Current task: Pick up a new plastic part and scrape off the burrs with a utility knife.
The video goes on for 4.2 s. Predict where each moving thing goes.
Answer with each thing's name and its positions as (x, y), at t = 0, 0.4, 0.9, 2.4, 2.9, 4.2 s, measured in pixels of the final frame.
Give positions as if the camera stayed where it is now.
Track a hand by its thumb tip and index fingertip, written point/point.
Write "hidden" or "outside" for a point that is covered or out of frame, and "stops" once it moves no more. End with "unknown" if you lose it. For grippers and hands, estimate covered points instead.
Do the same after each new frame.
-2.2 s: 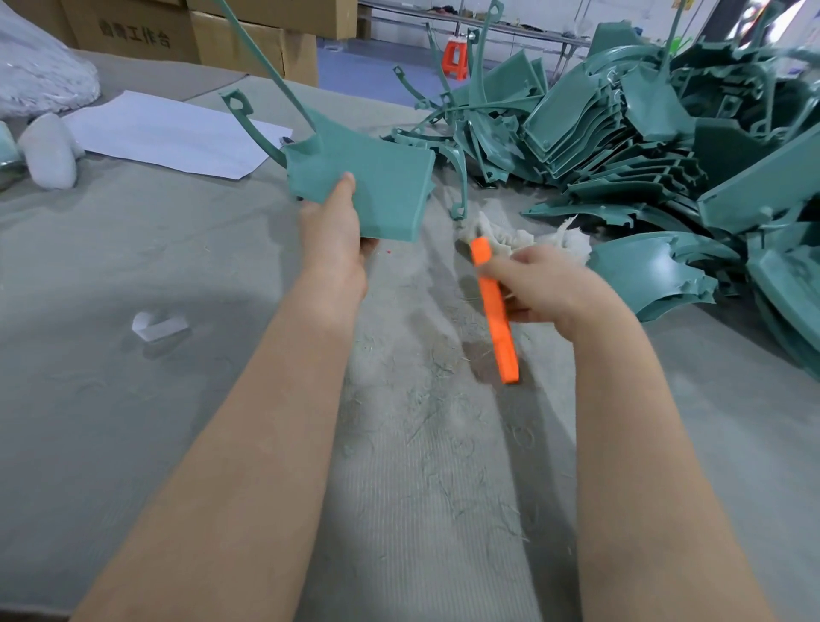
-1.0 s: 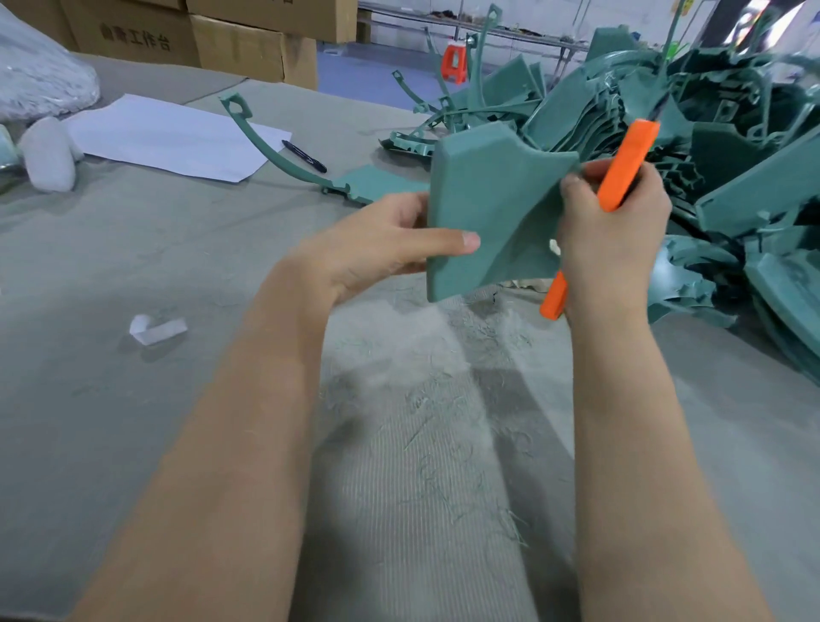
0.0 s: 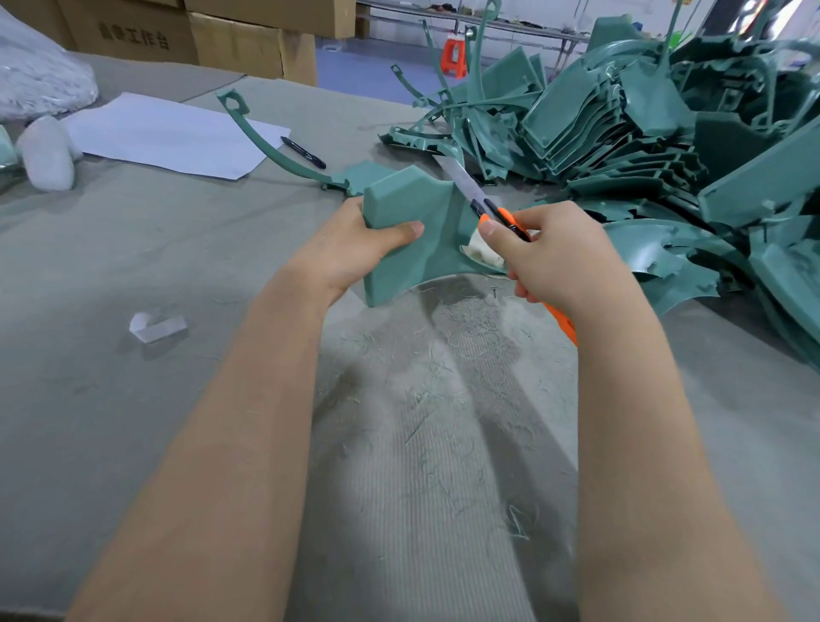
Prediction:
orange utility knife: (510, 233) (510, 248) (502, 254) (484, 226) (440, 221) (470, 228)
left hand: (421, 228)/(424, 206) (421, 227)/(424, 204) (420, 228)/(422, 204) (424, 230)/(431, 209) (424, 233)/(431, 221) (426, 231)/(433, 218)
right hand: (481, 217)/(496, 252) (478, 214)/(484, 252) (471, 214)/(475, 255) (456, 192)/(463, 225) (410, 202)/(419, 230) (436, 198)/(451, 237)

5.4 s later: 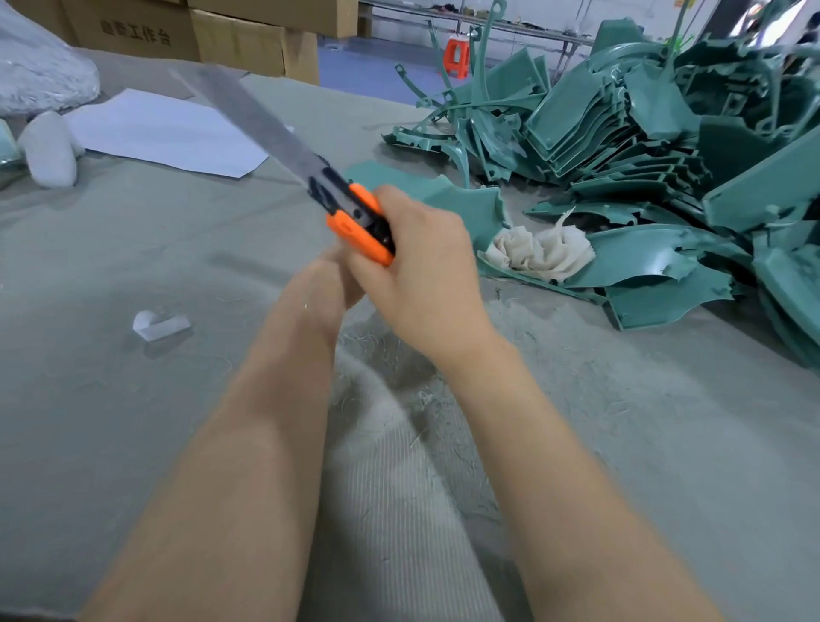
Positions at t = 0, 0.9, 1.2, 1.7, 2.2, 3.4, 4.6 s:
green plastic part: (468, 215) (438, 242) (437, 242) (432, 216) (439, 239) stops
orange utility knife: (356, 215) (505, 216) (500, 216) (440, 235) (520, 212) (533, 228) (533, 232)
left hand: (351, 155)/(413, 193) (444, 233)/(451, 211) (444, 235)/(452, 213) (435, 236)/(448, 234) (442, 235)/(451, 213) stops
right hand: (340, 234)/(366, 233) (474, 186)/(496, 240) (467, 192)/(490, 238) (396, 226)/(435, 263) (475, 190)/(478, 208) (497, 194)/(487, 190) (493, 188)/(483, 214)

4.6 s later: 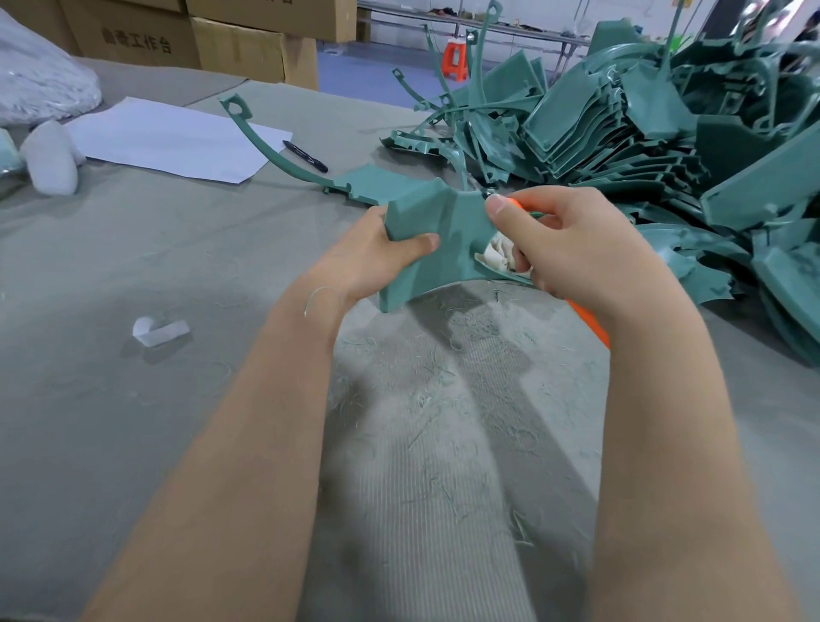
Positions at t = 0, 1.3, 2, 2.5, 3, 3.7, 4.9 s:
orange utility knife: (528, 233) (523, 283) (518, 266) (500, 235) (525, 234) (527, 276) (522, 279)
left hand: (440, 235)/(445, 217) (439, 236)/(442, 218) (440, 238)/(445, 219) (440, 249)/(454, 221) (442, 266)/(457, 232) (441, 261)/(452, 229) (441, 262)/(448, 236)
right hand: (487, 190)/(477, 216) (504, 219)/(478, 260) (506, 208)/(474, 247) (467, 182)/(471, 208) (494, 188)/(512, 208) (502, 214)/(500, 250) (490, 220)/(491, 253)

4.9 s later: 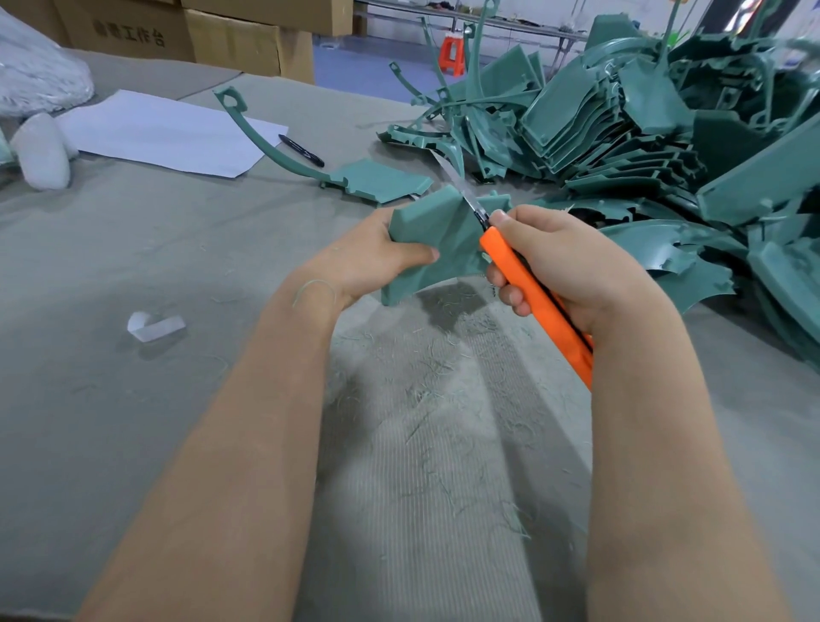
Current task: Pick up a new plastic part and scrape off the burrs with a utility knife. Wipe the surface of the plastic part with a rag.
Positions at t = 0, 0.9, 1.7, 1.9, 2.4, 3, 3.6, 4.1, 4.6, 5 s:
green plastic part: (442, 241) (356, 128) (306, 172) (288, 155) (347, 156) (399, 129) (441, 131) (387, 147) (399, 159) (394, 153)
orange utility knife: (519, 272) (514, 347) (501, 351) stops
off-white rag: (536, 246) (536, 246) (536, 246) (536, 246) (507, 178) (438, 220) (452, 247) (543, 172) (450, 155) (419, 166)
left hand: (438, 256)/(445, 230) (340, 139)/(334, 107) (292, 194)/(300, 163) (295, 171)/(274, 153) (346, 164)/(336, 146) (365, 154)/(371, 138) (393, 142)/(416, 125) (376, 155)/(382, 136) (394, 169)/(433, 166) (341, 151)/(407, 159)
right hand: (487, 214)/(488, 248) (470, 289)/(490, 316) (322, 249)/(306, 206) (480, 220)/(498, 175) (567, 173)/(566, 173) (539, 215)/(519, 221) (441, 199)/(426, 186) (575, 133)/(602, 151) (392, 195)/(388, 153) (385, 211)/(373, 146)

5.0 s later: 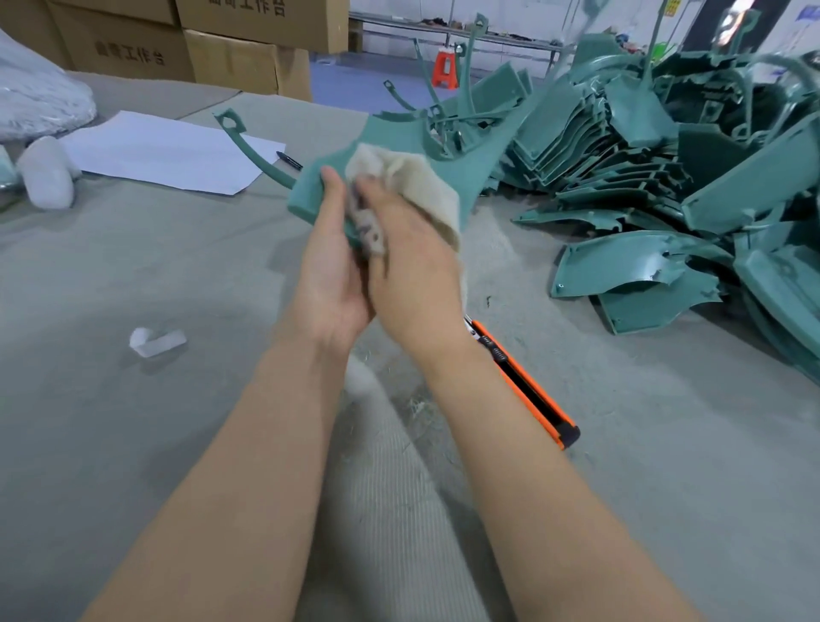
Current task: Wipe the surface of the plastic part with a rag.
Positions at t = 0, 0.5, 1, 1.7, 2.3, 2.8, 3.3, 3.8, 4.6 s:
green plastic part: (388, 173) (377, 191) (396, 184) (404, 246) (427, 255) (420, 252) (428, 251) (424, 248) (410, 242)
off-white rag: (407, 195) (396, 221) (430, 157) (433, 229) (419, 214) (421, 236) (414, 223) (418, 224) (417, 241)
left hand: (338, 172)/(401, 178) (340, 181)/(401, 193) (326, 134)/(422, 154) (394, 205)/(424, 201) (385, 200)/(434, 215) (379, 197)/(424, 214) (390, 201)/(430, 206) (385, 194)/(425, 209) (364, 195)/(410, 212)
right hand: (380, 229)/(368, 166) (372, 241)/(382, 180) (421, 162)/(414, 119) (419, 231)/(432, 205) (415, 200)/(419, 193) (424, 224)/(428, 228) (393, 206)/(395, 187) (416, 230)/(411, 212) (416, 244)/(411, 241)

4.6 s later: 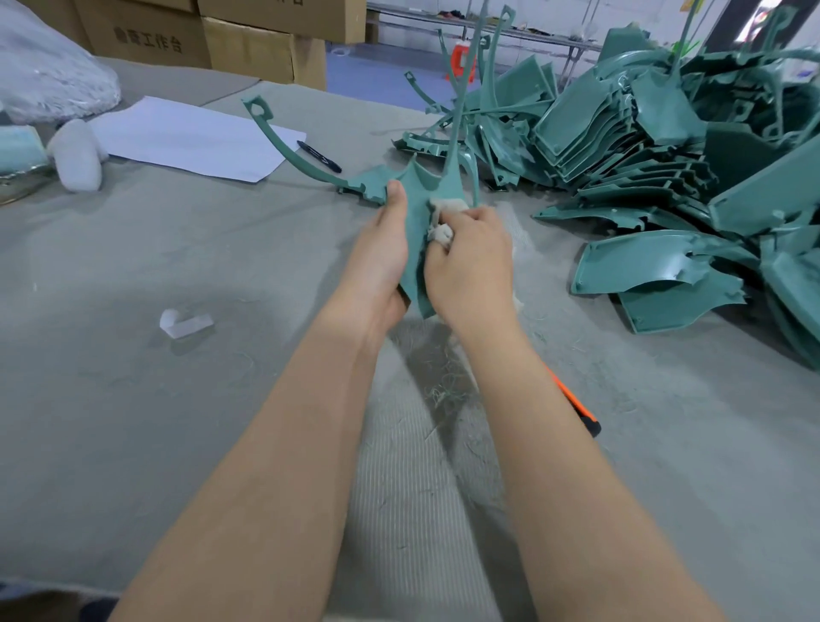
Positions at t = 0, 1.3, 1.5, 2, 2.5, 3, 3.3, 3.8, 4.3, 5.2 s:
green plastic part: (433, 233) (440, 238) (425, 232) (420, 225) (402, 216) (422, 220) (419, 224) (426, 208) (428, 203) (481, 243)
off-white rag: (455, 228) (467, 219) (477, 198) (437, 212) (430, 226) (470, 209) (445, 198) (416, 212) (412, 218) (554, 231)
left hand: (390, 185)/(433, 203) (389, 189)/(430, 212) (379, 189)/(423, 201) (372, 186)/(410, 213) (351, 185)/(394, 200) (374, 178)/(439, 192) (395, 184)/(444, 200) (386, 181)/(434, 201) (382, 179)/(426, 204) (419, 152)/(487, 199)
right hand: (441, 235)/(434, 233) (419, 223)/(432, 180) (438, 205)/(457, 167) (399, 230)/(407, 187) (383, 248)/(398, 207) (462, 220)/(477, 202) (419, 215)/(425, 210) (401, 216)/(403, 217) (392, 238)/(395, 237) (570, 222)/(553, 229)

